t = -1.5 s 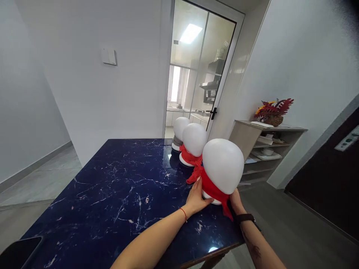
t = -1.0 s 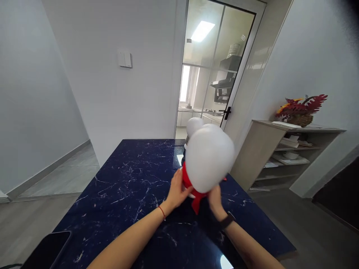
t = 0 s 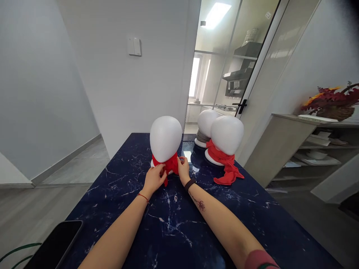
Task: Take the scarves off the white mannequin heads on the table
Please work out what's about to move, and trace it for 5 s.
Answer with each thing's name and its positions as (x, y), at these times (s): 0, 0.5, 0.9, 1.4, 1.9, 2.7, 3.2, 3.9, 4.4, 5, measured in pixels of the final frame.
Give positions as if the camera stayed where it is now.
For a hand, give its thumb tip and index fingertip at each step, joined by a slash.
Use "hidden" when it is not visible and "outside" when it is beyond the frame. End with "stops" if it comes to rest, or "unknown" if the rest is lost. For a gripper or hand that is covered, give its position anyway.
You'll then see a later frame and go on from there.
bright red scarf: (168, 166) (170, 165) (168, 165) (160, 164) (164, 163) (163, 169) stops
left hand: (164, 171)/(166, 167) (166, 172)/(167, 172) (156, 169)/(156, 173) (140, 167)/(141, 165) (152, 168)/(151, 158) (180, 186)/(184, 184) (159, 168)/(156, 162) (156, 169)/(158, 164) (158, 171)/(157, 166) (161, 173)/(158, 173)
right hand: (178, 158)/(179, 158) (178, 160)/(179, 157) (183, 157)/(185, 157) (181, 158)/(181, 154) (180, 162)/(179, 154) (184, 160)/(181, 161) (183, 164)/(181, 162) (173, 167)/(173, 168) (168, 171)/(167, 169) (176, 163)/(175, 170)

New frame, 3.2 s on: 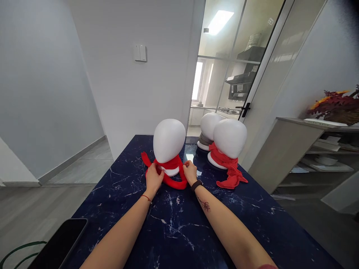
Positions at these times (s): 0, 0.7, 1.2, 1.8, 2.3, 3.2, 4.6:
bright red scarf: (168, 171) (167, 171) (166, 172) (167, 170) (166, 171) (161, 176) (158, 178)
left hand: (162, 169)/(159, 163) (159, 170)/(161, 166) (161, 172)/(160, 168) (164, 174)/(161, 174) (168, 175)/(162, 176) (153, 169)/(151, 170) (157, 169)/(156, 160)
right hand: (186, 166)/(184, 164) (176, 169)/(175, 170) (170, 172)/(170, 170) (179, 165)/(178, 172) (179, 165)/(179, 172) (168, 171)/(170, 170) (164, 175)/(164, 177)

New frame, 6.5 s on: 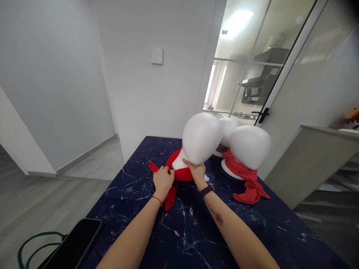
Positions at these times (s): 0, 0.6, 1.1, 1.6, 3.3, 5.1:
white mannequin head: (199, 142) (196, 143) (214, 126) (207, 132) (154, 131) (154, 131)
bright red scarf: (174, 177) (176, 179) (178, 171) (182, 179) (185, 135) (181, 144)
left hand: (170, 170)/(170, 173) (174, 173)/(173, 165) (185, 181)/(188, 172) (176, 176)/(174, 168) (158, 163)/(156, 156) (192, 188)/(200, 183)
right hand: (184, 160)/(193, 158) (184, 160)/(188, 157) (194, 148)/(197, 143) (185, 154)/(189, 148) (185, 124)/(186, 125) (257, 173)/(257, 176)

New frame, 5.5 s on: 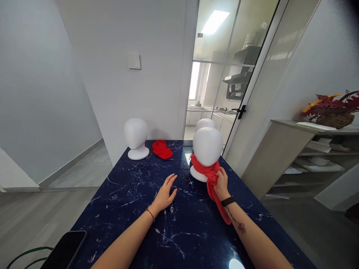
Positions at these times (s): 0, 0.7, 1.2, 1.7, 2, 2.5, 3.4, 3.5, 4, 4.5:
white mannequin head: (206, 151) (167, 160) stops
coral red scarf: (211, 179) (169, 199) (170, 197) (169, 194) (169, 193) (169, 192) (167, 192) (167, 192) (168, 193) (160, 190)
left hand: (175, 188)/(177, 176) (160, 184)/(156, 172) (163, 184)/(152, 174) (164, 185)/(158, 179) (160, 183)/(155, 181) (157, 182)/(155, 181) (157, 186)/(158, 187) (160, 188)/(161, 188) (160, 189)/(161, 192) unknown
right hand: (215, 173)/(216, 171) (170, 184)/(170, 175) (173, 182)/(173, 182) (172, 184)/(173, 182) (176, 180)/(179, 183) (185, 177)/(181, 179) (176, 180)/(182, 172) (174, 182)/(181, 172) (183, 178)/(183, 173) (189, 175)/(190, 170)

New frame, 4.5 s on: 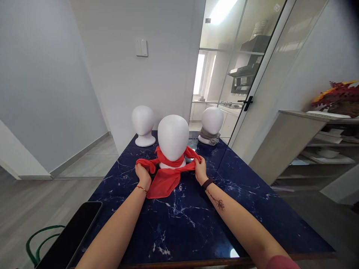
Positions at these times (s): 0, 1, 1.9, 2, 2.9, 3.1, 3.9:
white mannequin head: (173, 141) (173, 141) (173, 141) (173, 141) (173, 141) (173, 141) (185, 140)
coral red scarf: (168, 173) (172, 174) (172, 176) (173, 176) (174, 177) (174, 178) (174, 175)
right hand: (195, 159)/(197, 156) (178, 170)/(176, 163) (175, 166)/(177, 164) (175, 167)/(177, 164) (178, 166)/(184, 164) (178, 166)/(184, 160) (172, 158)/(181, 151)

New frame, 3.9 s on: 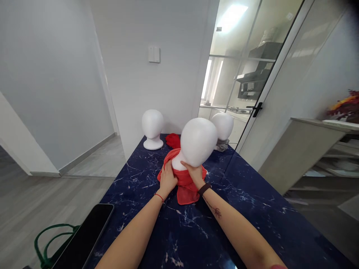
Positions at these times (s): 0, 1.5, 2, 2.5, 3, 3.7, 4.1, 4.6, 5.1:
white mannequin head: (196, 145) hidden (142, 144) stops
coral red scarf: (184, 180) hidden hidden (183, 162) (187, 151) stops
white mannequin head: (223, 129) (223, 129) (223, 129) (223, 129) (223, 129) (221, 130) (225, 130) (243, 144) (210, 160)
grey scarf: (221, 144) (221, 144) (221, 144) (221, 144) (221, 144) (217, 142) (218, 142) (228, 162) (207, 186)

